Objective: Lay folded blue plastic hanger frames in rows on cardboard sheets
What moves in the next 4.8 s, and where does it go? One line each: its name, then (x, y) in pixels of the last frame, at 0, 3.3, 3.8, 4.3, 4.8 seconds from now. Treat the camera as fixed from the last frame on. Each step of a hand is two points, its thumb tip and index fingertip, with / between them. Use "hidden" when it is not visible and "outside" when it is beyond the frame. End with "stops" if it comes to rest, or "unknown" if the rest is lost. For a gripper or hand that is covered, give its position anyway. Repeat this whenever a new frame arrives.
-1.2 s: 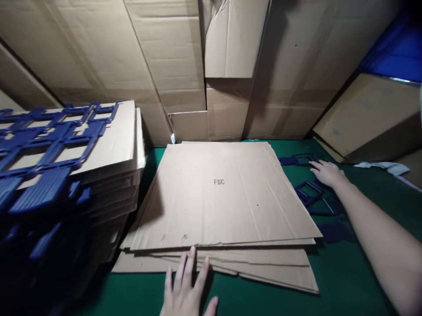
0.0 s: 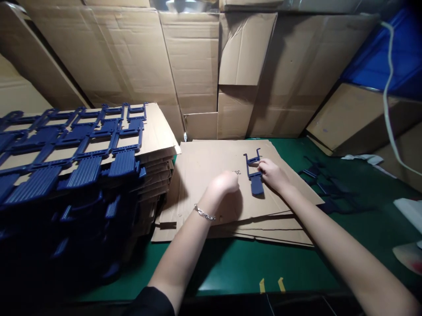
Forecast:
blue plastic hanger frame: (255, 174) (248, 175) (236, 174) (228, 175) (228, 175)
bunch of blue hanger frames: (328, 186) (350, 214) (342, 167) (309, 173) (277, 180)
left hand: (242, 186)/(239, 188) (244, 178)/(246, 173) (237, 176)/(233, 176) (218, 180)/(203, 164) (224, 181)/(209, 167)
right hand: (261, 170)/(254, 171) (349, 204)/(350, 208) (357, 167)/(361, 158) unknown

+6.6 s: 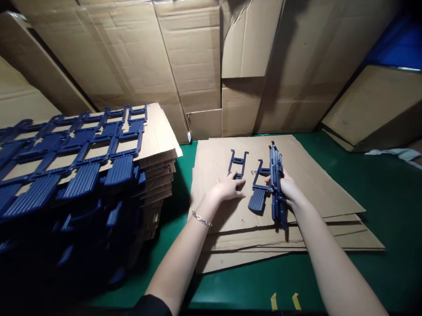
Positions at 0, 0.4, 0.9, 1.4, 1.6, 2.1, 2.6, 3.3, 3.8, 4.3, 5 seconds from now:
blue plastic hanger frame: (236, 171) (211, 170) stops
bunch of blue hanger frames: (277, 186) (276, 188) (274, 188) (282, 182) (281, 183) (270, 179) (251, 170) (231, 152) (211, 144) (212, 147) (230, 154)
blue plastic hanger frame: (260, 188) (259, 189) (257, 187) (231, 171) (228, 170) (225, 167) stops
blue plastic hanger frame: hidden hidden hidden hidden hidden hidden (256, 166) (249, 171) (254, 176) (244, 164) (240, 166)
left hand: (246, 196)/(245, 176) (221, 185)/(222, 179) (265, 224)/(264, 189) (247, 194)/(238, 180) (242, 191)/(234, 177) (271, 187)/(270, 181) (255, 171)/(258, 165) (245, 163)/(235, 167) (218, 157)/(212, 161) (218, 158)/(212, 163) (238, 159)/(239, 164)
right hand: (270, 179)/(271, 170) (267, 180)/(268, 171) (267, 177)/(266, 171) (271, 177)/(276, 170) (271, 179)/(275, 171) (270, 175)/(269, 171) (263, 173)/(267, 171) (251, 183)/(247, 174) (257, 188)/(258, 194) (240, 185)/(246, 172) (237, 188)/(239, 173)

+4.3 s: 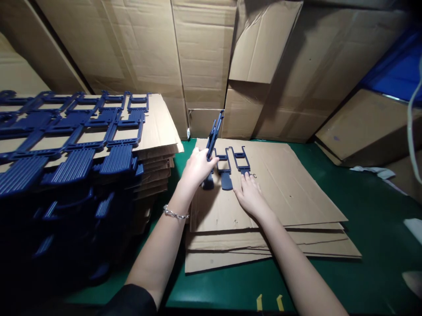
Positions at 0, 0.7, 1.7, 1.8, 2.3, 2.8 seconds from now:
bunch of blue hanger frames: (212, 147) (231, 155) (229, 151) (230, 155) (233, 158) (253, 155)
blue plastic hanger frame: hidden (234, 162) (263, 173) (262, 172) (256, 168) (250, 163)
left hand: (218, 158)/(211, 162) (239, 161)/(238, 166) (240, 161)/(233, 162) (238, 162)/(231, 165) (236, 157)/(238, 163) (260, 172)/(256, 162)
right hand: (235, 187)/(242, 175) (234, 189)/(236, 175) (269, 184)/(270, 180) (264, 187)/(267, 180) (260, 177)/(260, 172) (260, 179)/(262, 170)

